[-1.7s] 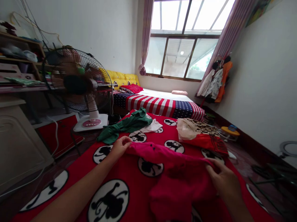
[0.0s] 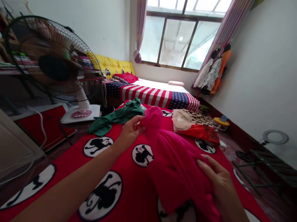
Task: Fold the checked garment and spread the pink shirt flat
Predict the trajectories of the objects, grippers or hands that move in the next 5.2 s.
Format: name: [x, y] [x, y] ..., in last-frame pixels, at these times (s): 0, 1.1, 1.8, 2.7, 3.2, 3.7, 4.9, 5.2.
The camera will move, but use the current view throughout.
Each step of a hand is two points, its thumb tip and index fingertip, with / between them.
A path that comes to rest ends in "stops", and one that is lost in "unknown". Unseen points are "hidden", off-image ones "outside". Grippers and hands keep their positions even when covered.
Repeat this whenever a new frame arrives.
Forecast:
pink shirt: [174, 160] [163, 168] [179, 166] [173, 155] [169, 146] [161, 144] [148, 162] [152, 155]
left hand: [149, 127]/[148, 121] [151, 148]/[149, 137] [157, 153]/[154, 144] unknown
right hand: [195, 162]/[192, 157] [167, 145]/[168, 146] [211, 155]/[207, 149] unknown

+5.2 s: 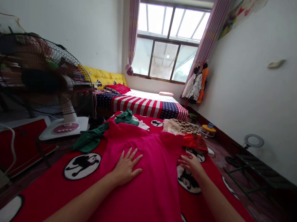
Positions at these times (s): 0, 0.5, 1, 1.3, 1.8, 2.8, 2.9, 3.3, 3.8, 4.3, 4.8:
pink shirt: [144, 170] [146, 171] [143, 181] [143, 176] [137, 173] [142, 170] [141, 169] [143, 166] [144, 161] [144, 159] [143, 166]
left hand: [141, 170]/[143, 155] [142, 173]/[147, 161] [143, 175]/[148, 163] [129, 177]/[132, 159] [82, 184]/[86, 181] [133, 152]/[135, 148] [130, 151]/[130, 146] [120, 154]/[123, 149] [130, 121]/[128, 122] [130, 125]/[127, 125] [144, 136]/[143, 127]
right hand: [181, 155]/[186, 151] [182, 142]/[185, 144] [177, 174]/[175, 165] [174, 173]/[172, 172] [161, 174]/[160, 165] [161, 173]/[159, 167] [161, 166]/[160, 164] [164, 138]/[166, 134] [173, 132]/[177, 131] [177, 150]/[177, 149] [163, 147]/[164, 138]

